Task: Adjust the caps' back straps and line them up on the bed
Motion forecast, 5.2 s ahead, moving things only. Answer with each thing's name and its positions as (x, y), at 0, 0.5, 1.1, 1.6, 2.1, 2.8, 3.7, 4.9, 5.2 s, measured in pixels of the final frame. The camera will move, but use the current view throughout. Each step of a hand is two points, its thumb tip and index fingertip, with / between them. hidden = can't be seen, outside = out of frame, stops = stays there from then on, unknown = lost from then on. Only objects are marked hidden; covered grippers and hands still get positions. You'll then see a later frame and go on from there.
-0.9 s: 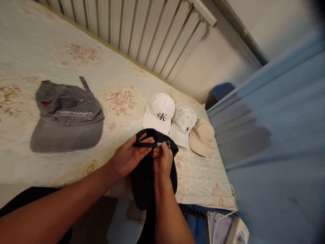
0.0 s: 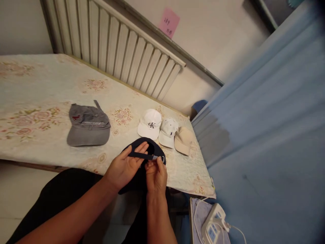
navy baseball cap: (144, 155) (140, 167) (141, 175) (137, 179) (135, 177) (139, 172) (140, 171) (138, 172) (137, 173)
left hand: (132, 147)/(141, 143) (127, 158)/(139, 150) (123, 169)/(136, 159) (121, 175)/(133, 163) (120, 174)/(132, 163) (126, 171)/(136, 162) (129, 169)/(136, 160) (126, 172)/(134, 162) (127, 172)/(135, 163)
right hand: (158, 156)/(156, 158) (160, 168)/(155, 165) (165, 177)/(160, 174) (160, 180)/(155, 178) (158, 179)/(153, 177) (160, 176)/(154, 172) (162, 174)/(157, 172) (159, 175)/(154, 173) (160, 175)/(155, 173)

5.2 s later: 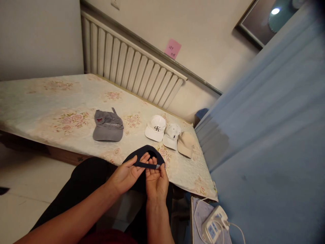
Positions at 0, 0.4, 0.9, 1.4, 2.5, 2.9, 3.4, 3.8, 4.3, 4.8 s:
left hand: (138, 157)/(143, 153) (138, 157)/(144, 153) (136, 155)/(143, 152) (131, 153)/(141, 150) (134, 155)/(142, 153) stops
right hand: (162, 163)/(158, 160) (160, 162)/(158, 161) (160, 162)/(159, 160) (161, 163)/(158, 160) (155, 163)/(156, 161) (161, 163)/(158, 162) (160, 162)/(157, 162) (156, 163)/(155, 162) (157, 163)/(155, 162) (158, 164)/(156, 162)

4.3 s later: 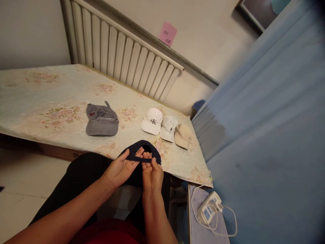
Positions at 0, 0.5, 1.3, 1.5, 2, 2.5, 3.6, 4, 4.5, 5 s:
navy baseball cap: (141, 154) (141, 154) (140, 154) (140, 153) (140, 154) (139, 154) (142, 153) (139, 152) (138, 151) (134, 151)
left hand: (130, 150)/(137, 147) (130, 151)/(137, 148) (131, 152)/(137, 148) (133, 152)/(139, 148) (132, 151)/(137, 147) (130, 151)/(137, 148) (131, 150)/(139, 147) (134, 151)/(140, 147) (130, 148)/(138, 144) (135, 154)/(137, 149)
right hand: (153, 156)/(151, 155) (154, 156)/(152, 154) (156, 156)/(152, 154) (156, 156)/(152, 153) (156, 156)/(152, 154) (155, 157)/(152, 155) (158, 157)/(155, 154) (153, 156)/(151, 155) (155, 155)/(152, 152) (149, 155)/(144, 153)

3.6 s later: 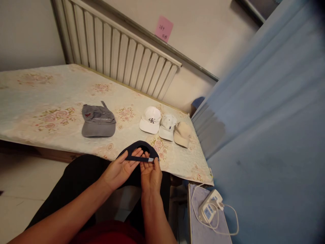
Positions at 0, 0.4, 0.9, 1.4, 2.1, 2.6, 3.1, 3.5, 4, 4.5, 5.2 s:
navy baseball cap: (139, 154) (136, 153) (135, 152) (131, 152) (130, 152) (139, 150) (138, 148) (145, 146) (145, 147) (143, 148) (141, 145)
left hand: (128, 151)/(136, 148) (130, 152)/(137, 147) (127, 150)/(134, 145) (132, 156)/(134, 150) (136, 156)/(136, 158) (131, 152)/(129, 153) (138, 148)/(143, 144) (139, 147)/(145, 143) (134, 148)/(140, 144) (138, 154)/(136, 154) (137, 148)/(140, 144)
right hand: (156, 157)/(152, 155) (151, 156)/(148, 156) (152, 155)/(150, 153) (146, 156)/(141, 154) (146, 155)/(141, 154) (157, 155)/(156, 152) (152, 154)/(150, 151) (160, 153)/(159, 150) (159, 153)/(157, 150) (153, 154)/(155, 149) (144, 156)/(152, 146)

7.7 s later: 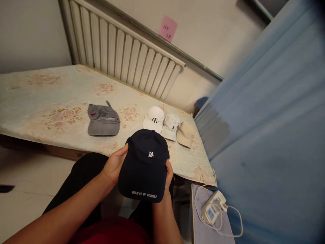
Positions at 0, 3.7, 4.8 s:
navy baseball cap: (145, 164) (150, 169) (164, 156)
left hand: (130, 146)/(141, 142) (139, 161)/(145, 160) (140, 166)/(141, 155)
right hand: (166, 158)/(156, 152) (171, 158)/(166, 155) (175, 156)/(177, 149)

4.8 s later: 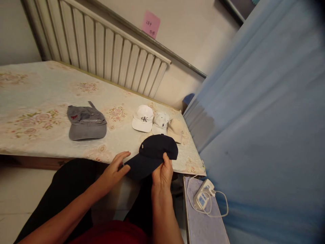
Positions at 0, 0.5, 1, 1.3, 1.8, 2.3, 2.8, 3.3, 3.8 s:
navy baseball cap: (153, 154) (153, 151) (155, 156) (153, 159) (152, 163) (151, 163) (150, 162) (151, 161) (150, 157)
left hand: (130, 167)/(131, 155) (121, 173)/(135, 157) (121, 177)/(132, 163) (124, 182)/(133, 167) (133, 187)/(137, 170) (133, 187)/(137, 170) (133, 186)/(136, 169) (123, 182)/(134, 167) (124, 179)/(133, 166)
right hand: (165, 152)/(167, 146) (160, 152)/(160, 147) (166, 158)/(165, 152) (163, 160)/(163, 154) (164, 162)/(161, 158) (162, 161)/(160, 158) (160, 161)/(158, 156) (160, 160)/(156, 156) (148, 162)/(149, 154)

